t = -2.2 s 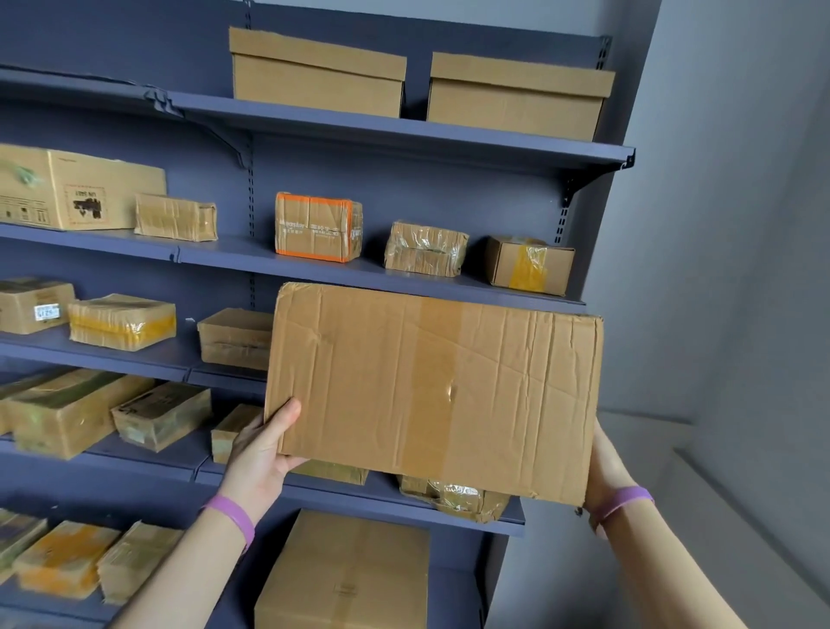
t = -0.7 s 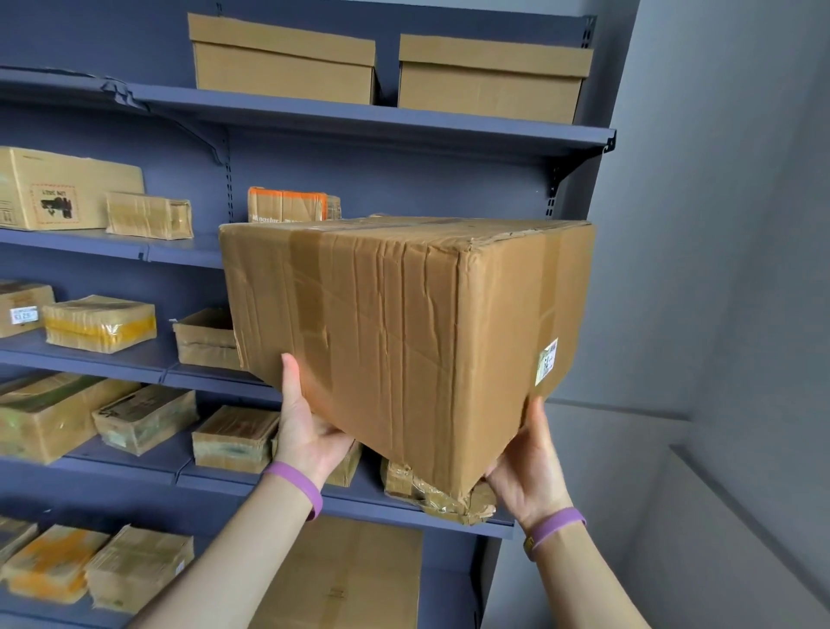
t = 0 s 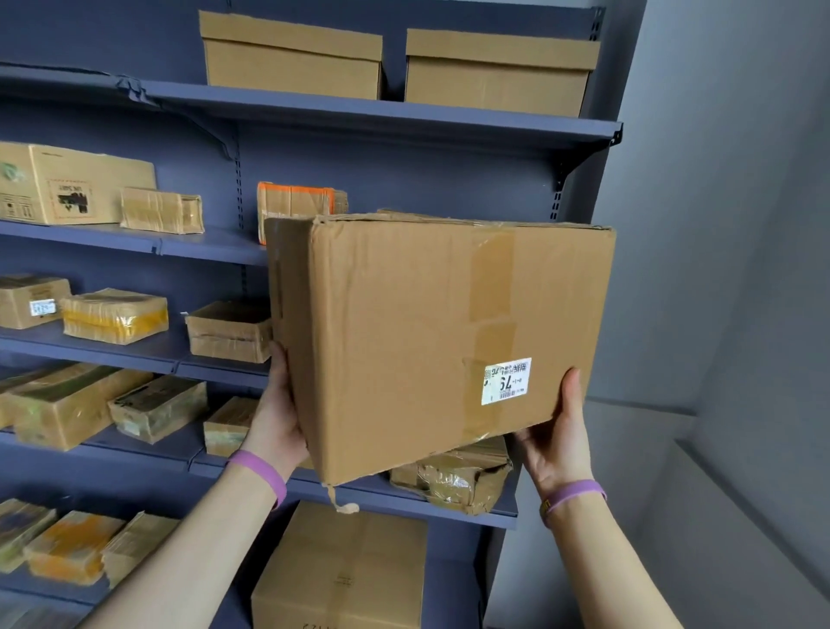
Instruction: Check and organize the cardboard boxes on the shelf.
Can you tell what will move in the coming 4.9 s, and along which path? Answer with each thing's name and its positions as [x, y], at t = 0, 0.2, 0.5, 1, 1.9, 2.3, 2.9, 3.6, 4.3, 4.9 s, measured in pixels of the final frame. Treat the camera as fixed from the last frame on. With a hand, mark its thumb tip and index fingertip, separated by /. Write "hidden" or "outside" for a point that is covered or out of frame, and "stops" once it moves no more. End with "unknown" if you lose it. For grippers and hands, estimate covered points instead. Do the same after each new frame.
large taped cardboard box: [438, 337] [439, 315] [424, 305] [395, 309] [393, 330] [388, 337] [437, 342] [410, 365] [455, 419] [458, 412]
left hand: [287, 343]/[329, 346] [276, 361]/[335, 353] [329, 385]/[366, 354] [315, 365]/[349, 352] [272, 360]/[328, 351] [235, 363]/[285, 354] [230, 377]/[302, 368] [293, 410]/[329, 397] [290, 445]/[338, 441] [313, 443]/[324, 422]
right hand: [569, 362]/[535, 360] [558, 364]/[532, 358] [533, 362]/[528, 358] [508, 382]/[505, 366] [488, 362]/[451, 357] [502, 376]/[460, 365] [570, 388]/[550, 389] [546, 461]/[549, 443] [649, 496]/[568, 465] [633, 476]/[580, 465]

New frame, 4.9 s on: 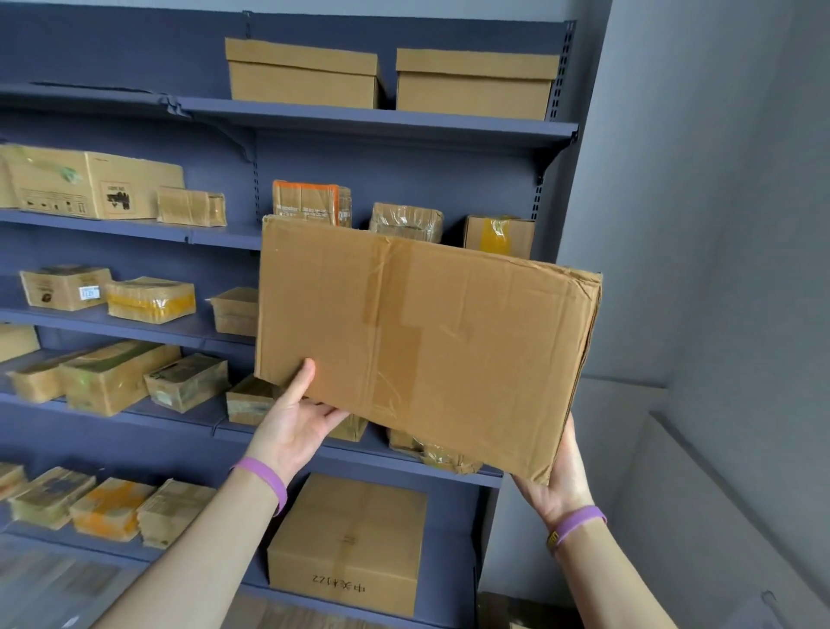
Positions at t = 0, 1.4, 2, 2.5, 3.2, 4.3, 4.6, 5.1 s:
large taped cardboard box: [423, 345] [417, 393] [412, 396] [413, 408] [415, 433] [417, 400] [420, 386] [417, 400]
left hand: [317, 362]/[326, 356] [273, 330]/[283, 341] [263, 400]/[277, 385] [291, 419]/[278, 365] [293, 387]/[295, 364] [291, 363]/[275, 363] [291, 384]/[289, 359] [299, 335]/[281, 338]
right hand: [549, 389]/[514, 384] [549, 437]/[536, 432] [560, 389]/[535, 398] [536, 405]/[525, 386] [540, 413]/[544, 376] [583, 368]/[524, 380] [538, 398]/[532, 383] [535, 457]/[532, 405]

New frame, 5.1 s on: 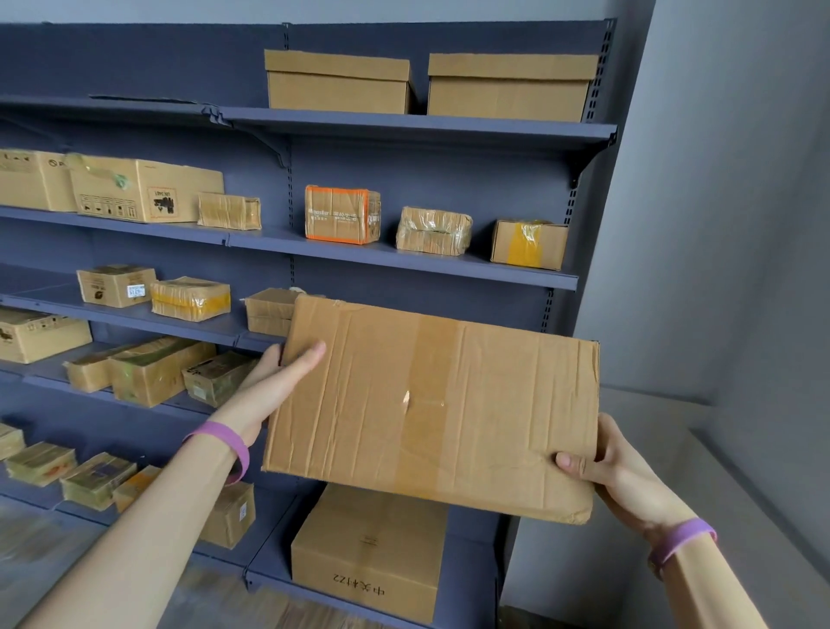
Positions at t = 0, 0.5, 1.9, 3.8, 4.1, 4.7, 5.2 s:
large taped cardboard box: [438, 407] [441, 419] [444, 379] hidden [484, 413] [507, 454] [481, 380]
left hand: [323, 338]/[306, 339] [333, 392]/[316, 365] [333, 400]/[313, 372] unknown
right hand: [561, 474]/[559, 417] [622, 385]/[552, 391] [586, 387]/[569, 385] unknown

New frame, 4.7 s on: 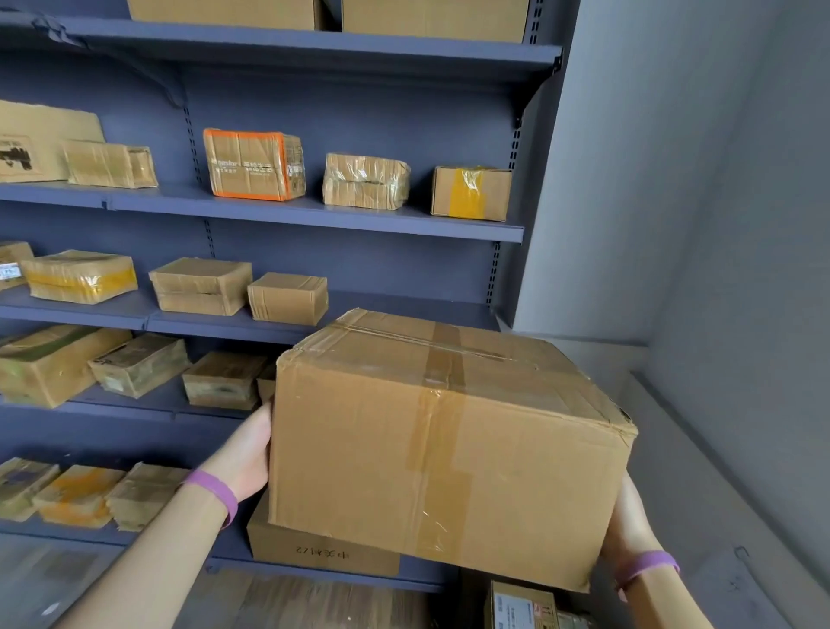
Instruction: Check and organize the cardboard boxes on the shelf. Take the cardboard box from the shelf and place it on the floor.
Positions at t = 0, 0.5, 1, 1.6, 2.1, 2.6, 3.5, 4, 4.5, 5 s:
large taped cardboard box: [447, 447] [421, 355] [406, 304] [428, 287] [431, 282] [430, 284] [388, 293] hidden hidden hidden

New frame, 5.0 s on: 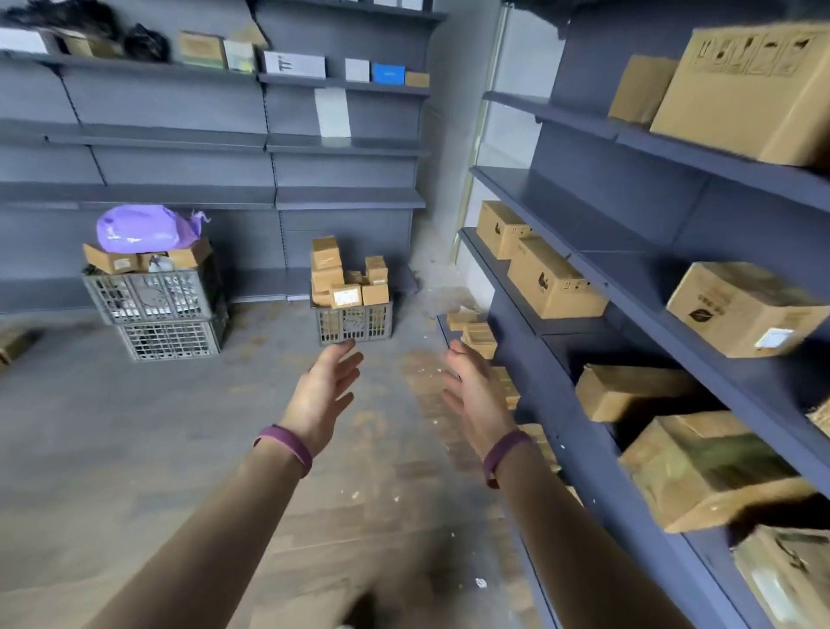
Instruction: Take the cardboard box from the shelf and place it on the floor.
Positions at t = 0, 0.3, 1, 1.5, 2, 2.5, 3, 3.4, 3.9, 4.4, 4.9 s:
PICO cardboard box marked 12: [502, 228] [502, 228] [502, 228] [502, 228] [502, 228] [502, 228] [490, 229] [490, 235] [465, 210] [432, 203] [422, 190]
left hand: [349, 342]/[357, 339] [361, 252]/[369, 258] [409, 196]/[415, 200] [430, 176]/[432, 185] [444, 191]/[448, 196] [461, 204]/[465, 208] [482, 204]/[483, 208] [481, 207]/[482, 206] [448, 184]/[446, 189] [416, 167]/[411, 178] [400, 157]/[394, 166]
right hand: [450, 355]/[449, 341] [435, 273]/[432, 263] [450, 204]/[450, 203] [454, 187]/[456, 192] [461, 205]/[465, 209] [489, 226]/[497, 232] [496, 227]/[499, 229] [504, 238]/[508, 247] [492, 203]/[490, 206] [475, 183]/[465, 194] [460, 167]/[456, 178]

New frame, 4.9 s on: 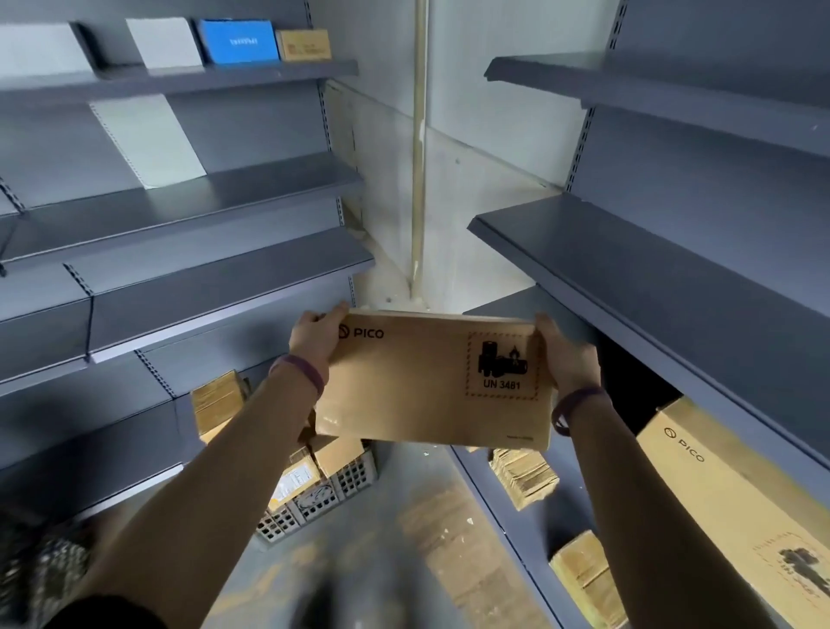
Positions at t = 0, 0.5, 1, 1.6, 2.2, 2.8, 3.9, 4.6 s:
PICO cardboard box marked 12: [434, 380] [429, 305] [422, 307] [428, 334] [423, 343] [409, 331] [401, 343] [391, 336]
left hand: [345, 297]/[335, 316] [318, 326]/[307, 316] [314, 353]/[306, 325] [308, 368]/[286, 314] [245, 294]/[294, 309] [286, 336]/[294, 338] [245, 326]/[274, 340] [245, 298]/[265, 326]
right hand: [537, 314]/[532, 346] [525, 314]/[524, 304] [520, 376]/[537, 342] [524, 345]/[548, 336] [521, 382]/[537, 340] [542, 340]/[523, 343] [583, 343]/[516, 343] [504, 403]/[504, 359]

